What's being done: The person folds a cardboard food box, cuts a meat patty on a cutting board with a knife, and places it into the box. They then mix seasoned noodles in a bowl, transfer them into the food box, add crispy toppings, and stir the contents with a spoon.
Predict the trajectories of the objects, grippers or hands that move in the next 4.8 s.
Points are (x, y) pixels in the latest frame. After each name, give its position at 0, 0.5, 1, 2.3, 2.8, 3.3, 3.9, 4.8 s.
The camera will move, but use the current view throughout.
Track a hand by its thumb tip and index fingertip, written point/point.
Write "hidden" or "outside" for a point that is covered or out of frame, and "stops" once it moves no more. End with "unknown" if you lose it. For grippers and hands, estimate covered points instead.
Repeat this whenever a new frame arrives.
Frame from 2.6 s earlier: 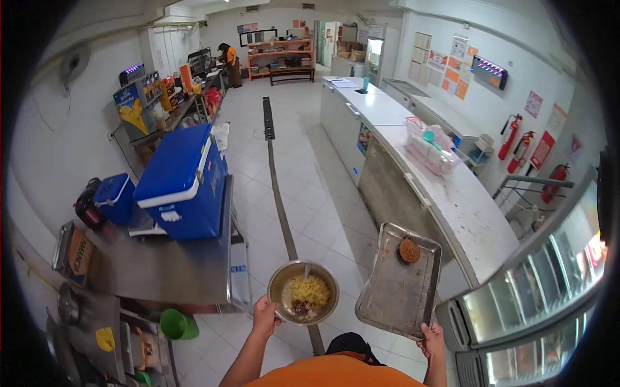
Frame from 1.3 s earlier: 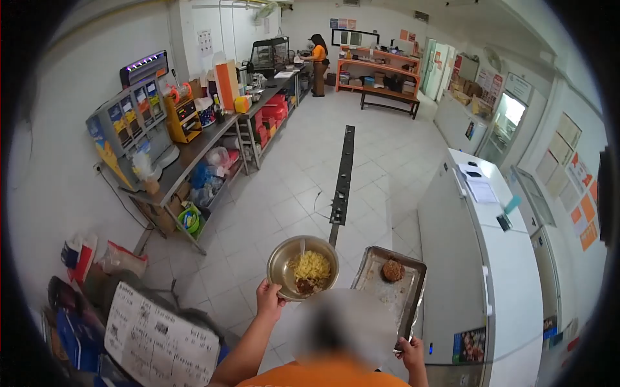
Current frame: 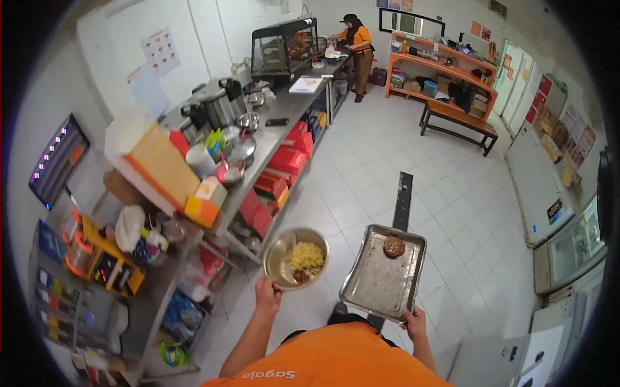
steel bowl of noodles: (296, 258) (301, 163) (299, 97) (274, 105) stops
metal baking tray: (385, 272) (357, 146) (344, 107) (294, 94) stops
brown meat patty: (393, 247) (359, 128) (344, 94) (280, 93) stops
yellow and white cardboard food box: hidden hidden hidden hidden hidden (132, 127) (134, 123) (132, 107)
left hand: (274, 277)/(274, 272) (286, 175)/(286, 173) (290, 103)/(289, 103) (284, 125)/(282, 128) (310, 128)/(307, 132) (285, 163)/(286, 170) (165, 150)/(151, 145) (157, 131)/(134, 132)
right hand: (404, 309)/(405, 311) (379, 165)/(379, 168) (362, 115)/(364, 118) (344, 101)/(350, 108) (351, 114)/(350, 117) (300, 129)/(297, 133) (159, 114)/(153, 111) (146, 89)/(144, 92)

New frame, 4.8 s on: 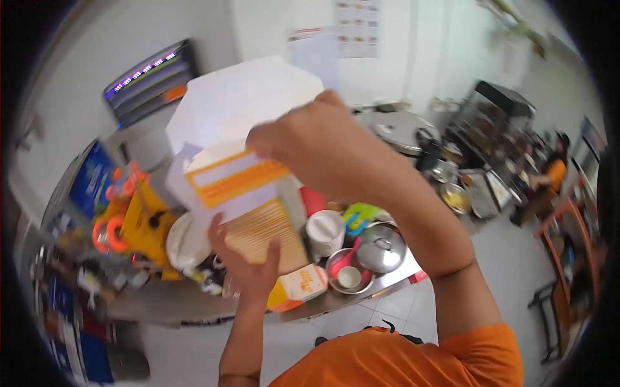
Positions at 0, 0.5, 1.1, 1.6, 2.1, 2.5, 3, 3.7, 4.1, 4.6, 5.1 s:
yellow and white cardboard food box: (242, 145) (484, 249) (535, 246) (534, 218) (457, 188) (445, 143) hidden hidden hidden hidden hidden
red and white cardboard food box: hidden hidden hidden hidden hidden (456, 231) (500, 234) (536, 238) (546, 211) (543, 192) (535, 192)
left hand: (274, 240)/(221, 216) (478, 291)/(475, 265) (532, 260)/(532, 247) (534, 226)/(529, 219) (449, 227)/(435, 231) (478, 252)/(453, 236) (513, 251)/(502, 235) (544, 238)/(547, 223) (546, 206)/(548, 198) (546, 186)/(543, 177) (517, 190)/(514, 190)
right hand: (280, 153)/(273, 154) (502, 260)/(507, 250) (538, 257)/(532, 254) (539, 235)/(530, 237) (518, 239)/(510, 243) (502, 232)/(487, 234) (522, 241)/(522, 232) (545, 240)/(538, 239) (555, 210)/(547, 215) (546, 199)/(544, 202) (543, 191)/(541, 194)

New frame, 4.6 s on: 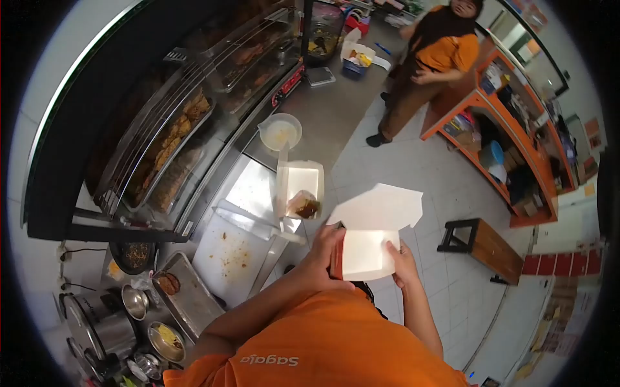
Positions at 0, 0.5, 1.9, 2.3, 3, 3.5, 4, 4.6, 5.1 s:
red and white cardboard food box: (370, 240) (374, 160) (288, 168) stops
blue food box with rice: (301, 191) (300, 183) (322, 106) stops
left hand: (353, 278)/(345, 235) (299, 207)/(295, 206) (205, 323)/(202, 324) (148, 300)/(144, 299) (171, 314)/(172, 318) (216, 315)/(207, 312) (194, 309)/(200, 302) (202, 300)/(199, 294) (199, 296)/(203, 282)
right hand: (389, 241)/(384, 238) (399, 151)/(396, 154) (304, 201)/(298, 187) (289, 251)/(285, 244) (204, 290)/(200, 279) (210, 303)/(210, 302) (213, 314)/(201, 307) (217, 304)/(217, 301) (220, 303)/(221, 301)

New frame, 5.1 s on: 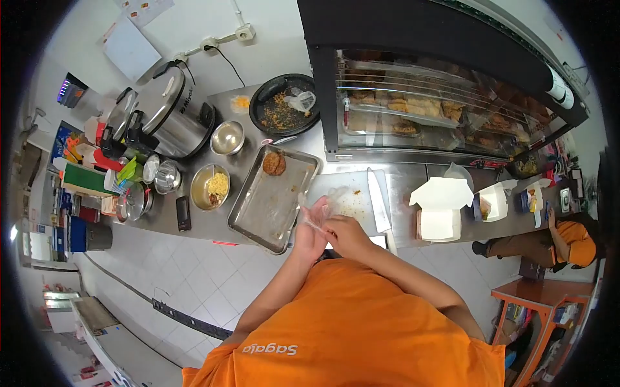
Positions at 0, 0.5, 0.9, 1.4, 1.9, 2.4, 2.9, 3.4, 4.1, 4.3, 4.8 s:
brown meat patty: (274, 164) (274, 164) (274, 164) (275, 159) (277, 167) (278, 175) (280, 185) (293, 187) (309, 207) (322, 216) (335, 205)
white-handled kitchen knife: (380, 208) (380, 208) (380, 208) (380, 208) (388, 210) (378, 210) (341, 238) (348, 218) (344, 228) (364, 225) (374, 219)
left hand: (310, 206)/(323, 202) (308, 198)/(325, 194) (289, 168)/(275, 165) (285, 158)/(276, 157) (299, 164)/(294, 160) (312, 167)/(317, 167) (268, 174)/(290, 172) (280, 176)/(302, 174) (311, 190)/(324, 194) (327, 200)/(337, 205) (343, 218)/(338, 204)
right hand: (325, 232)/(329, 231) (325, 235)/(326, 234) (338, 233)/(337, 228) (394, 263)/(397, 256) (388, 250)/(397, 236) (385, 237)/(392, 228) (353, 263)/(355, 259) (357, 244)/(358, 243) (351, 250)/(352, 248) (372, 254)/(372, 247) (381, 248)/(382, 242)

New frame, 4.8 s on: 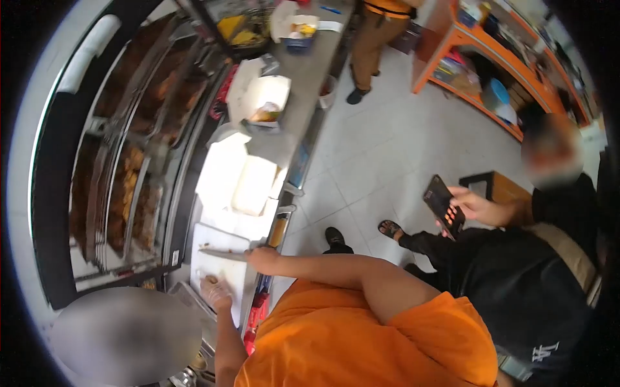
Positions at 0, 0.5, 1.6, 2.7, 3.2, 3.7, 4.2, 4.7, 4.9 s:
metal baking tray: (194, 308) (194, 308) (190, 324) (192, 318) stops
white-handled kitchen knife: (229, 254) (179, 293) (159, 297) (202, 287) (203, 282) (204, 281) (206, 280) (203, 280) (206, 276)
left hand: (223, 279)/(211, 279) (216, 317)/(210, 313) (194, 336)/(191, 331) (217, 305)/(209, 299) (217, 302)/(209, 297) (206, 300)/(210, 290) (198, 300)/(207, 291) (197, 304)/(198, 295) (200, 294)/(183, 283)
right hand: (255, 261)/(252, 256) (194, 293)/(196, 287) (171, 297)/(168, 292) (229, 291)/(229, 287) (225, 289)/(225, 282) (229, 293)/(228, 287) (231, 289)/(230, 284) (228, 293)/(228, 288) (229, 292)/(233, 286)

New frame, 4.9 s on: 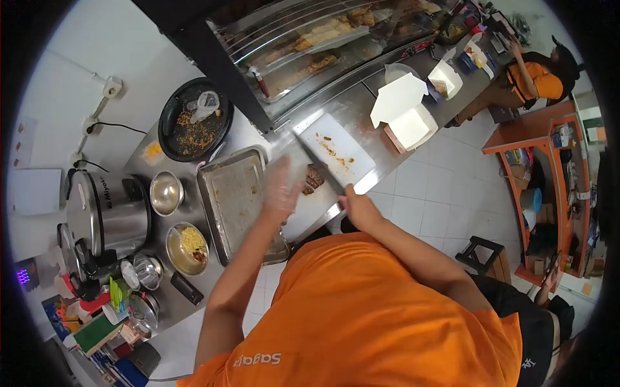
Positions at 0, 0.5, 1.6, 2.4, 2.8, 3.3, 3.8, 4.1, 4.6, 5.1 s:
brown meat patty: (311, 179) (298, 166) (443, 78) (449, 82) stops
white-handled kitchen knife: (322, 167) (338, 200) (493, 146) (342, 161) (316, 155) (312, 151) (321, 155) stops
left hand: (305, 182)/(292, 158) (318, 167)/(309, 154) (457, 90)/(453, 84) (310, 180)/(315, 169) (281, 183)/(301, 178) (293, 210)/(307, 201) (277, 196)/(298, 190) (302, 193)/(321, 193) (305, 203)/(323, 198) (304, 221)/(276, 203)
right hand: (343, 198)/(350, 194) (355, 224)/(360, 224) (498, 159)/(493, 163) (377, 184)/(380, 176) (345, 180)/(344, 170) (339, 170)/(337, 166) (360, 193)/(361, 178) (339, 201)/(341, 195) (343, 197)/(347, 197) (365, 197)/(367, 169)

